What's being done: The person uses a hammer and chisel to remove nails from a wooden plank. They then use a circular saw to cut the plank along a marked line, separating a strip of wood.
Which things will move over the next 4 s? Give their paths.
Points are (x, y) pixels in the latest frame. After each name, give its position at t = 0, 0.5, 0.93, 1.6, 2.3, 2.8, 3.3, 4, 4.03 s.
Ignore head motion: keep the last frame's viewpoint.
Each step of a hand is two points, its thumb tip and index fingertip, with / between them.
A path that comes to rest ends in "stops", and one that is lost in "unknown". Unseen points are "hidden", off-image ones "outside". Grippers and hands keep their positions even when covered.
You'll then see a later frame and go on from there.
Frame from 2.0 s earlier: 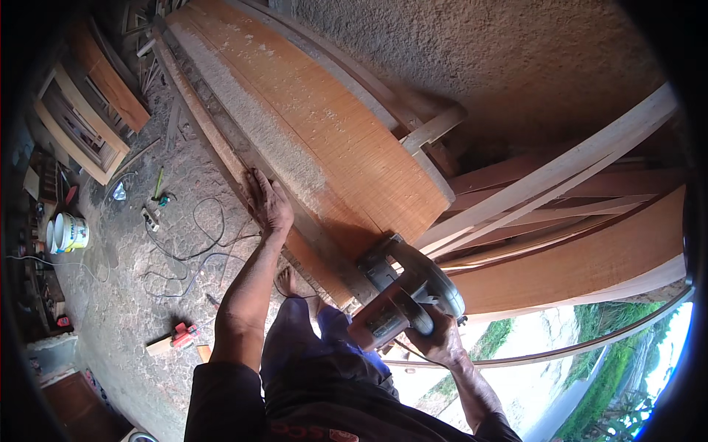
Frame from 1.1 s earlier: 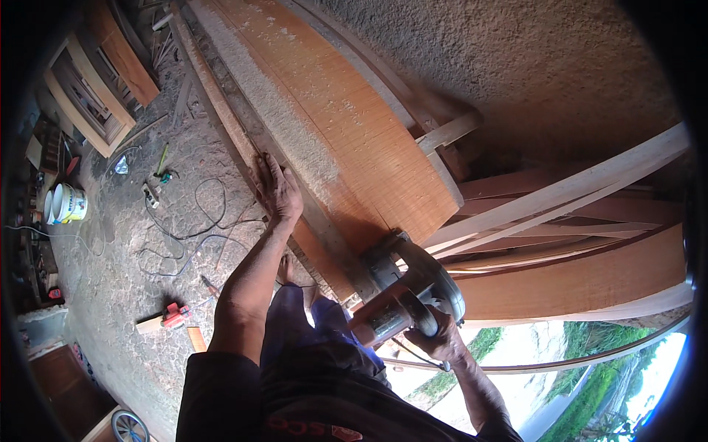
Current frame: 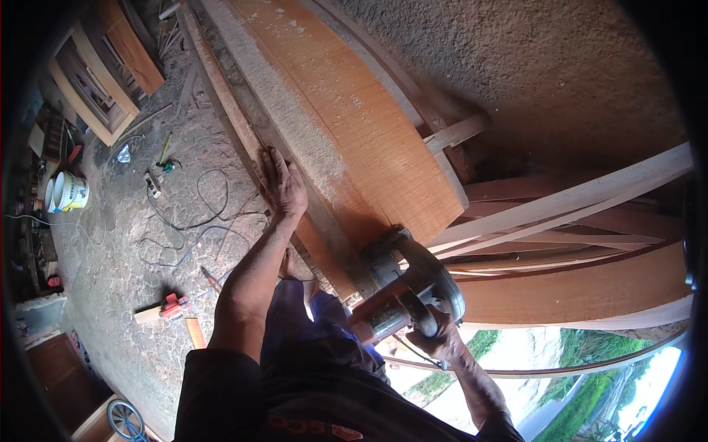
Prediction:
red and grey corded circular saw: (405, 290) (404, 288) (403, 286) (397, 276) (389, 263) (383, 252) (374, 237) (362, 221) (363, 221)
left hand: (291, 165)/(271, 148) (292, 166)/(270, 148) (292, 166)/(271, 148) (293, 166)/(271, 149) (293, 168)/(272, 149) (294, 168)/(273, 150) (291, 169)/(274, 150) (289, 259)/(296, 259) (298, 277)/(306, 277)
right hand: (408, 336)/(411, 316) (407, 334)/(409, 315) (405, 332)/(408, 313) (399, 323)/(403, 304) (390, 309)/(395, 291) (386, 298)/(388, 281) (376, 282)/(377, 262) (365, 265)/(364, 241) (364, 264)/(363, 240)

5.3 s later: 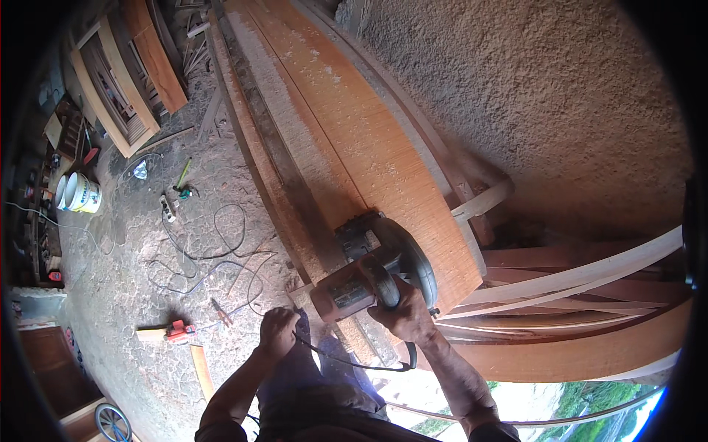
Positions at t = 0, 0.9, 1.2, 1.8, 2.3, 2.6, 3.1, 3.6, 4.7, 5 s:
red and grey corded circular saw: (375, 270) (369, 258) (370, 258) (369, 257) (367, 255) (366, 252) (364, 247) (363, 245) (349, 223) (345, 216)
left hand: (292, 325)/(294, 315) (284, 174)/(271, 157) (282, 175)/(266, 159) unknown
right hand: (372, 309)/(375, 286) (366, 303)/(371, 284) (366, 303)/(372, 284) (369, 305)/(375, 286) (368, 301)/(372, 281) (366, 298)/(372, 281) (364, 292)/(368, 270) (363, 291)/(367, 270) (348, 265)/(351, 242) (344, 255)/(347, 232)

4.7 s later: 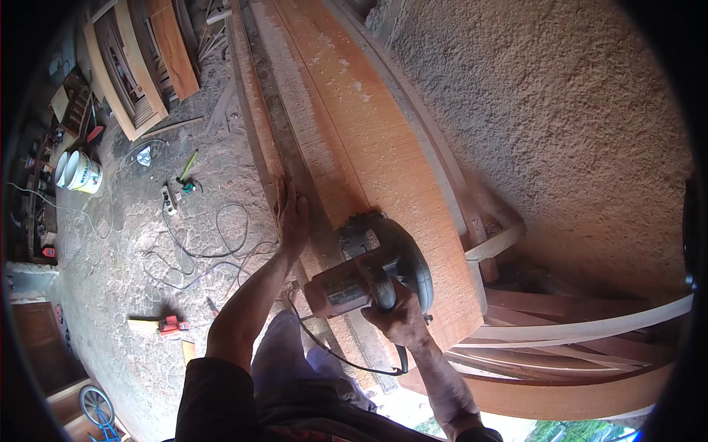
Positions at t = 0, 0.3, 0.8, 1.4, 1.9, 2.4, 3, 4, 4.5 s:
red and grey corded circular saw: (370, 267) (366, 260) (358, 242) (349, 218) (348, 215) (346, 210) (343, 201) (327, 163) (320, 147)
left hand: (302, 200)/(287, 180) (303, 200)/(289, 180) (301, 202)/(291, 182) (296, 208)/(292, 183) (298, 326)/(301, 316) (245, 194)/(243, 178) (279, 137)/(266, 121) (281, 143)/(268, 126) (283, 149)/(270, 129)
right hand: (365, 309)/(369, 286) (362, 300)/(366, 276) (354, 283)/(359, 256) (343, 258)/(348, 234) (340, 254)/(347, 230) (339, 249)/(347, 229) (335, 244)/(343, 216) (316, 200)/(328, 176) (310, 179)/(321, 159)

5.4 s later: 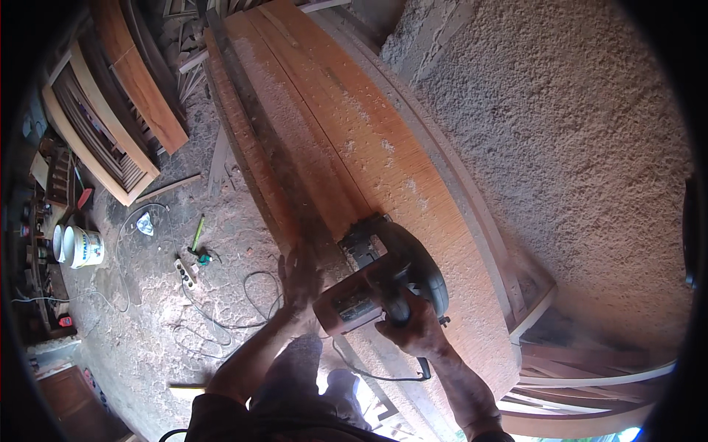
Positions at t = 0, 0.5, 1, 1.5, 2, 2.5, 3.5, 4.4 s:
red and grey corded circular saw: (382, 276) (378, 274) (367, 256) (354, 234) (342, 212) (331, 191) (322, 176) (307, 153)
left hand: (317, 270)/(304, 243) (289, 208)/(274, 180) (291, 211)/(274, 183) (296, 214)/(277, 186) (297, 218)/(278, 191) (297, 226)/(287, 196) (269, 168)/(252, 138) (272, 168)/(254, 140)
right hand: (378, 323)/(383, 287) (378, 322)/(382, 286) (368, 305)/(371, 271) (356, 284)/(358, 253) (342, 261)/(348, 232) (329, 237)/(335, 213) (320, 221)/(327, 195) (303, 191)/(311, 172)

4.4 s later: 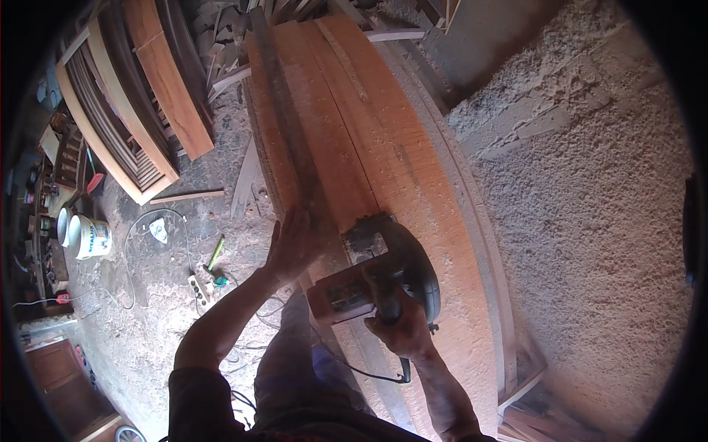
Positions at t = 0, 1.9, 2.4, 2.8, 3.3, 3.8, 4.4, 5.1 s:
red and grey corded circular saw: (375, 274) (353, 208) (351, 206) (345, 193) (339, 176) (334, 161) (326, 141) (318, 124)
left hand: (323, 251)/(303, 211) (299, 194)/(282, 151) (299, 185)/(280, 141) (300, 184)/(281, 141) (301, 185)/(282, 143) (298, 188)/(283, 144) (289, 174)/(292, 151) (300, 192)/(294, 158)
right hand: (369, 319)/(378, 298) (342, 255)/(352, 223) (341, 249)/(351, 221) (336, 238)/(348, 213) (330, 218)/(341, 198) (325, 200)/(337, 185) (317, 176)/(328, 161) (307, 153)/(321, 138)

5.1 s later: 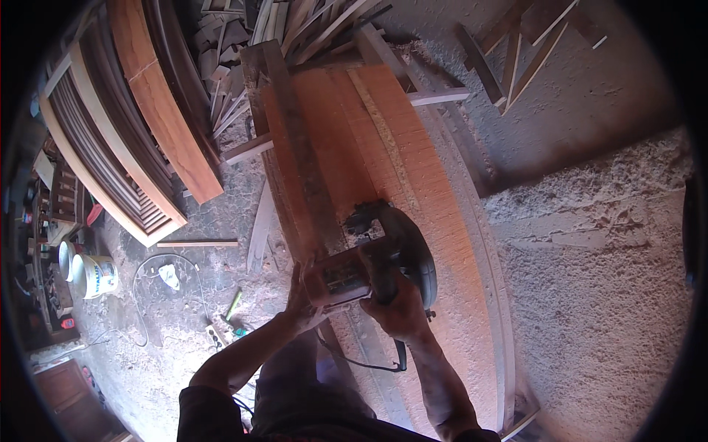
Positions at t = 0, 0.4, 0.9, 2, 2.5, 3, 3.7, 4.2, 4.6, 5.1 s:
red and grey corded circular saw: (372, 260) (374, 258) (372, 255) (354, 210) (346, 188) (342, 175) (338, 164) (330, 146) (330, 142) (336, 143)
left hand: (342, 304)/(333, 264) (319, 231)/(297, 178) (320, 234)/(297, 180) (308, 228)/(303, 188) (319, 241)/(315, 200) (308, 231)/(301, 185) (300, 187)/(286, 140) (294, 184)/(291, 152) (296, 178)/(293, 146) (302, 183)/(298, 152)
right hand: (363, 301)/(375, 275) (365, 305)/(375, 278) (363, 301)/(373, 272) (347, 252)/(357, 231) (338, 226)/(349, 205) (330, 208)/(344, 186) (328, 201)/(340, 187) (319, 176)/(333, 159) (321, 174)/(335, 159) (327, 176)/(341, 162)

